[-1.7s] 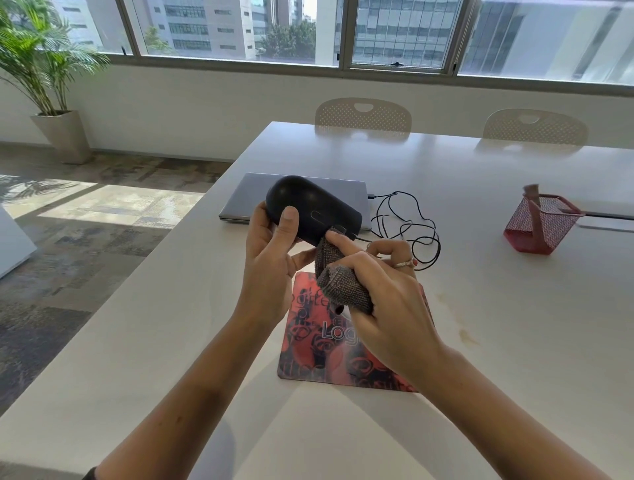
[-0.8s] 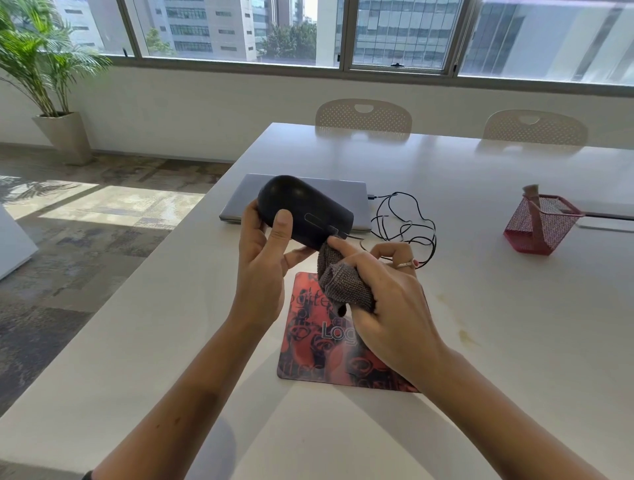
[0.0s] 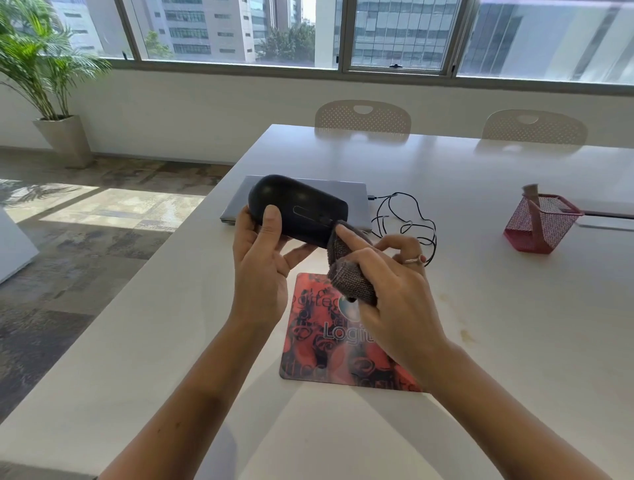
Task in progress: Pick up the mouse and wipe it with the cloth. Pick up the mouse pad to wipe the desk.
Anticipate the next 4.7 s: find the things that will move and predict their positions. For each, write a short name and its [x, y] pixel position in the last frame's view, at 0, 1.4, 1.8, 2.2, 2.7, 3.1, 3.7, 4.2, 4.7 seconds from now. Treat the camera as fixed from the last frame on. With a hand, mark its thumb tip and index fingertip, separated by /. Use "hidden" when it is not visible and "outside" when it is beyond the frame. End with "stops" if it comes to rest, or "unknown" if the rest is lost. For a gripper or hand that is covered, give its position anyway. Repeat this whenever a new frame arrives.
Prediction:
black wired mouse: [297, 209] [294, 237] [274, 231] [257, 210] [326, 237] [339, 243] [342, 244] [335, 240] [335, 240]
dark gray cloth: [349, 274] [343, 238] [339, 259] [376, 287] [372, 304] [379, 307] [363, 315] [451, 316] [410, 370]
left hand: [274, 210]/[277, 192] [277, 226]/[286, 215] [243, 217]/[250, 208] [243, 198]/[245, 201] [315, 223]/[310, 225] [342, 244]/[318, 237] [348, 242]/[310, 237] [349, 277]/[338, 257] [383, 327]/[380, 317]
right hand: [355, 286]/[344, 265] [339, 248]/[327, 220] [348, 276]/[326, 246] [389, 296]/[361, 275] [382, 313]/[365, 296] [389, 314]/[372, 297] [368, 322]/[346, 296] [438, 286]/[428, 266] [396, 291]/[389, 296]

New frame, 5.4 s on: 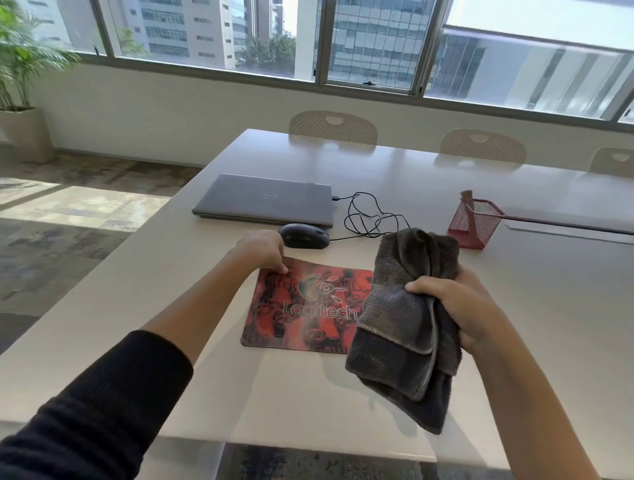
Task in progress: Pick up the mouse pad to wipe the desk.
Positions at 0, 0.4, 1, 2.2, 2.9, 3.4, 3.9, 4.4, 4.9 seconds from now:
dark gray cloth: [408, 322] [412, 339] [302, 252] [276, 262] [363, 252] [364, 296] [359, 349] [398, 276] [438, 323]
red and black Logitech mouse pad: [315, 307] [321, 259] [153, 176] [196, 232] [216, 276] [262, 295] [234, 287] [268, 290] [265, 291]
left hand: [289, 269]/[279, 260] [297, 199]/[291, 193] [124, 122]/[115, 118] [157, 195]/[148, 190] [175, 246]/[176, 242] [219, 261]/[223, 256] [181, 262]/[181, 259] [211, 264]/[209, 261] [310, 298]/[303, 276]
right hand: [406, 290]/[405, 274] [410, 302]/[408, 283] [292, 226]/[280, 203] [291, 255]/[269, 261] [391, 245]/[362, 247] [381, 294]/[355, 294] [370, 355]/[345, 372] [406, 287]/[387, 279] [445, 331]/[437, 330]

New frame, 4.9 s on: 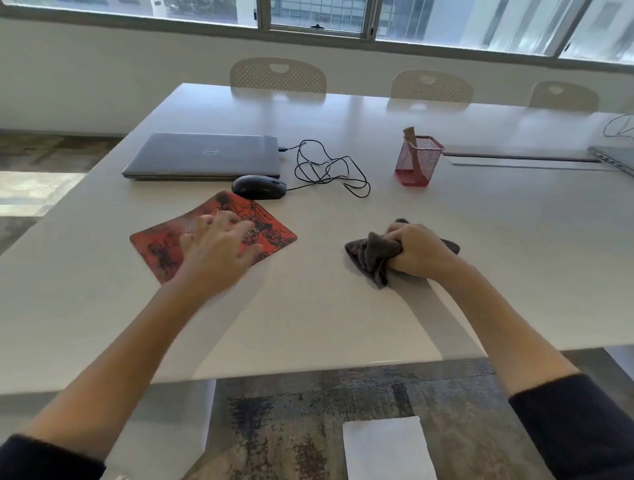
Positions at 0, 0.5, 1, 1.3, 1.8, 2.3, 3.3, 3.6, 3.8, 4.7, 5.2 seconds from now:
dark gray cloth: [381, 253] [490, 333] [388, 238] [393, 256] [548, 341] [565, 370] [526, 289] [467, 244] [444, 205] [464, 241] [462, 242]
left hand: [257, 245]/[248, 225] [289, 259]/[275, 243] [290, 261]/[275, 242] [289, 261]/[274, 243] [291, 260]/[276, 243] [294, 261]/[277, 244] [436, 238]/[436, 237] [513, 180]/[493, 175] [446, 154]/[445, 150] [472, 236]/[450, 210] [470, 244]/[452, 207]
right hand: [387, 259]/[381, 259] [498, 346]/[497, 352] [410, 234]/[391, 235] [415, 258]/[394, 263] [579, 340]/[550, 341] [596, 358]/[574, 358] [516, 246]/[498, 248] [502, 159]/[459, 181] [471, 154]/[460, 159] [468, 219]/[466, 205] [457, 228]/[458, 210]

